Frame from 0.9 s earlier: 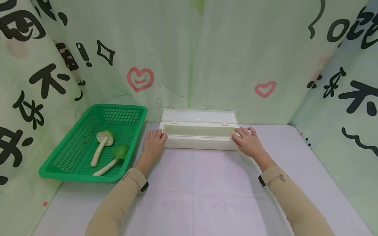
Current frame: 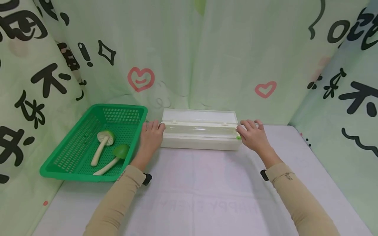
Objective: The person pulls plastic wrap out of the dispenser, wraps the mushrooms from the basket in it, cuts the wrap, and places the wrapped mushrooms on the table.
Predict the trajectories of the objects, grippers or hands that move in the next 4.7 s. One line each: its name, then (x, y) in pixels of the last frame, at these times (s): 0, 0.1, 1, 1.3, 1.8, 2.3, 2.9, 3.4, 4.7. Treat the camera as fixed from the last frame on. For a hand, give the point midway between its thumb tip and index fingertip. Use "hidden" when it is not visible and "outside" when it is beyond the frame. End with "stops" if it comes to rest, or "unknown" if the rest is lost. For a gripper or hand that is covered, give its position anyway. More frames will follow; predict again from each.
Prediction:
clear plastic wrap sheet: (200, 131) (200, 131) (200, 131) (200, 132) (200, 133) (200, 135) (200, 137) (200, 137) (199, 143)
left hand: (168, 127) (168, 127) (166, 127) (165, 127) (163, 129) (162, 131) (159, 133) (157, 135) (152, 140)
right hand: (242, 128) (243, 128) (244, 129) (245, 130) (246, 132) (247, 135) (249, 137) (251, 140) (255, 148)

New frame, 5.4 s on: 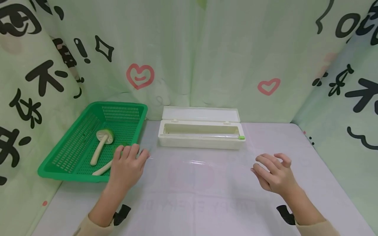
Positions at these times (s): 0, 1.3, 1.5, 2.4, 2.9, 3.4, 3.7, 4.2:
green-capped mushroom with white stem: (108, 166) (108, 166) (108, 166) (108, 166) (108, 166) (108, 166) (108, 166) (117, 154)
clear plastic wrap sheet: (201, 154) (200, 167) stops
left hand: (151, 154) (161, 187) (162, 188) (164, 186) (162, 184) (137, 146) (126, 144) (130, 149)
right hand: (258, 166) (242, 194) (239, 194) (242, 193) (240, 190) stops

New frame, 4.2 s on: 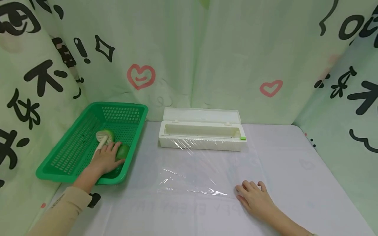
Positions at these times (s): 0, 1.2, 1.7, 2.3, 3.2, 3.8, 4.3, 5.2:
green-capped mushroom with white stem: (118, 157) (162, 151) (203, 176) (203, 174) (202, 176) (202, 176) (202, 176) (200, 169)
left hand: (130, 150) (183, 152) (221, 180) (220, 174) (210, 173) (184, 186) (176, 183) (175, 176)
right hand: (241, 192) (241, 193) (241, 193) (240, 192) (241, 192) (241, 192) (239, 193) (240, 179)

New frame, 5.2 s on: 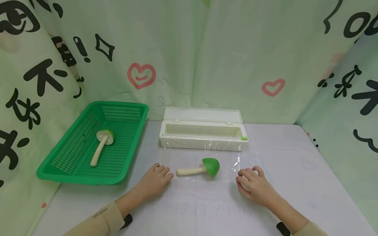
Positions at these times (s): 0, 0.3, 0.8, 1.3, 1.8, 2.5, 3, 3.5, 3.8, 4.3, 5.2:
green-capped mushroom with white stem: (201, 170) (200, 164) (199, 158) (199, 156) (199, 156) (200, 155) (200, 155) (202, 156) (202, 155) (203, 150) (204, 133)
clear plastic wrap sheet: (202, 163) (202, 159) (201, 155) (200, 153) (200, 153) (200, 153) (201, 153) (201, 152) (201, 151) (202, 148) (204, 136)
left hand: (176, 176) (174, 166) (174, 155) (176, 151) (180, 150) (200, 155) (199, 155) (202, 156) (203, 155) (199, 151) (198, 131)
right hand: (242, 180) (241, 169) (236, 153) (231, 150) (228, 151) (229, 148) (219, 157) (218, 154) (217, 152) (218, 150) (220, 134)

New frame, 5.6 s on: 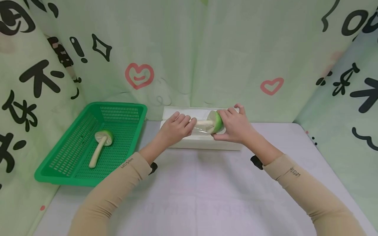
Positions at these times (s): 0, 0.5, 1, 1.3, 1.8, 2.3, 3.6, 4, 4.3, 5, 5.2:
green-capped mushroom with white stem: (204, 123) (206, 118) (206, 114) (206, 113) (207, 112) (208, 116) (200, 183) (199, 179) (198, 175) (200, 167) (200, 165)
clear plastic wrap sheet: (203, 128) (204, 123) (204, 122) (204, 122) (204, 122) (205, 124) (200, 167) (200, 166) (200, 163) (200, 159) (200, 158)
left hand: (196, 121) (197, 115) (198, 112) (197, 111) (196, 109) (196, 114) (195, 181) (194, 179) (194, 175) (199, 165) (201, 167)
right hand: (220, 124) (222, 119) (223, 116) (223, 115) (225, 114) (227, 119) (215, 182) (212, 179) (211, 173) (213, 166) (213, 163)

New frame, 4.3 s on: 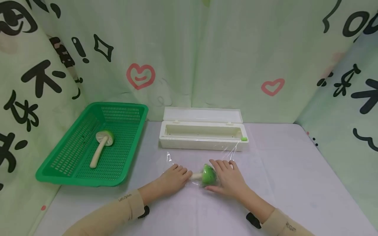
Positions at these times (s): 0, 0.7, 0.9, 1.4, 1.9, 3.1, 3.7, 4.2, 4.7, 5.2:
green-capped mushroom with white stem: (199, 176) (201, 167) (201, 165) (199, 161) (199, 159) (198, 154) stops
clear plastic wrap sheet: (201, 164) (201, 159) (201, 158) (200, 156) (200, 155) stops
left hand: (195, 175) (200, 166) (202, 167) (199, 159) (201, 158) (199, 153) (198, 153) (208, 141) (232, 136) (249, 136)
right hand: (212, 174) (214, 166) (214, 164) (217, 160) (214, 161) (212, 153) (232, 141) (244, 136) (245, 139) (246, 140)

